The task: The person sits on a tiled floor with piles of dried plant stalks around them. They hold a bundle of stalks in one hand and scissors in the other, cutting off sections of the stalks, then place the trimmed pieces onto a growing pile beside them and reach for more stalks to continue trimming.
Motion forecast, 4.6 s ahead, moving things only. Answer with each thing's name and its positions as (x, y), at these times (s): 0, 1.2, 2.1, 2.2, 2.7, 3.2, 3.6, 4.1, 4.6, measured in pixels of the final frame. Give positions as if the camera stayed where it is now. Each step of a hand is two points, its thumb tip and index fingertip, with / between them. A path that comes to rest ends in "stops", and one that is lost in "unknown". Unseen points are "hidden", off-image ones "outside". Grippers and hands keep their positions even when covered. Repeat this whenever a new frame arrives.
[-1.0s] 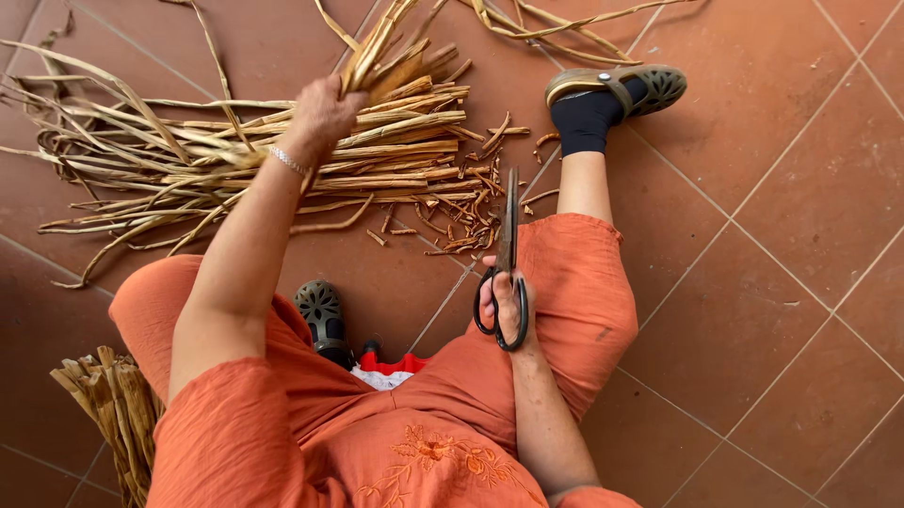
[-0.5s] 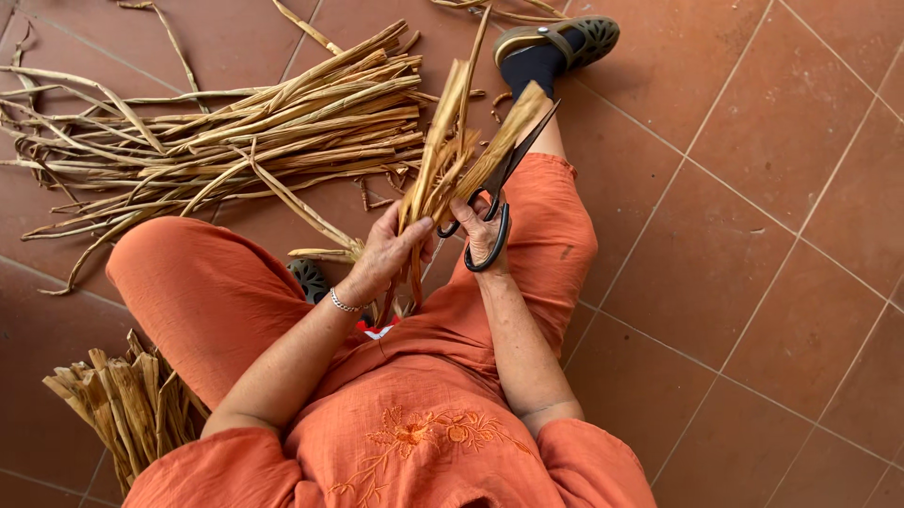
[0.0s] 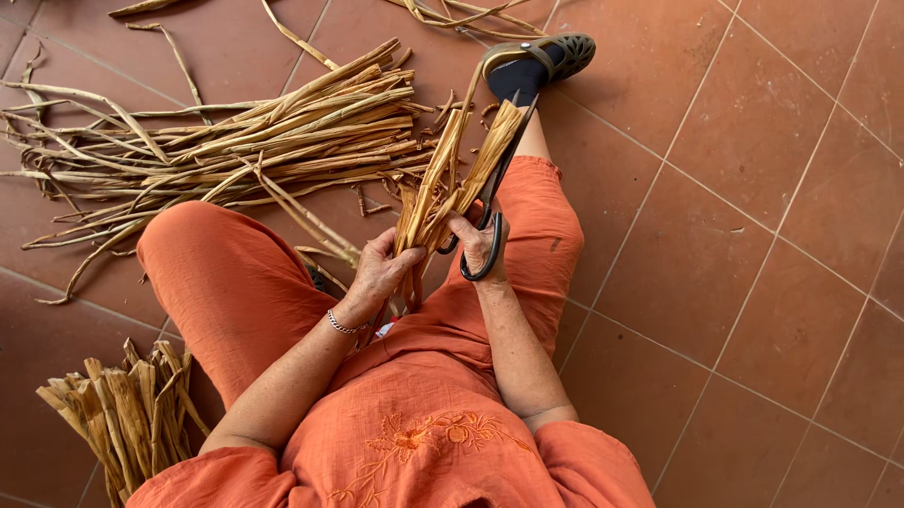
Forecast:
black-handled scissors: (489, 200) (451, 217) (510, 215) (535, 210) (602, 207) (589, 204) (488, 212) (473, 222) (479, 216)
bundle of dried stalks: (438, 205) (422, 205) (488, 197) (511, 197) (576, 196) (565, 191) (461, 197) (446, 210) (455, 211)
long dried stalk strands: (435, 169) (393, 165) (322, 179) (276, 185) (149, 191) (127, 192) (382, 214) (392, 208) (413, 190)
left hand: (421, 248)/(421, 235) (400, 217)/(409, 205) (355, 190)/(353, 194) (305, 180)/(303, 186) (180, 171)/(171, 166) (146, 162)/(167, 164) (404, 226)/(409, 206) (432, 248)/(428, 211) (419, 275)/(418, 261)
right hand: (451, 213)/(455, 192) (412, 237)/(422, 211) (467, 214)/(482, 201) (493, 212)/(513, 192) (558, 202)/(571, 193) (547, 201)/(563, 187) (446, 222)/(454, 202) (429, 236)/(438, 214) (444, 227)/(448, 215)

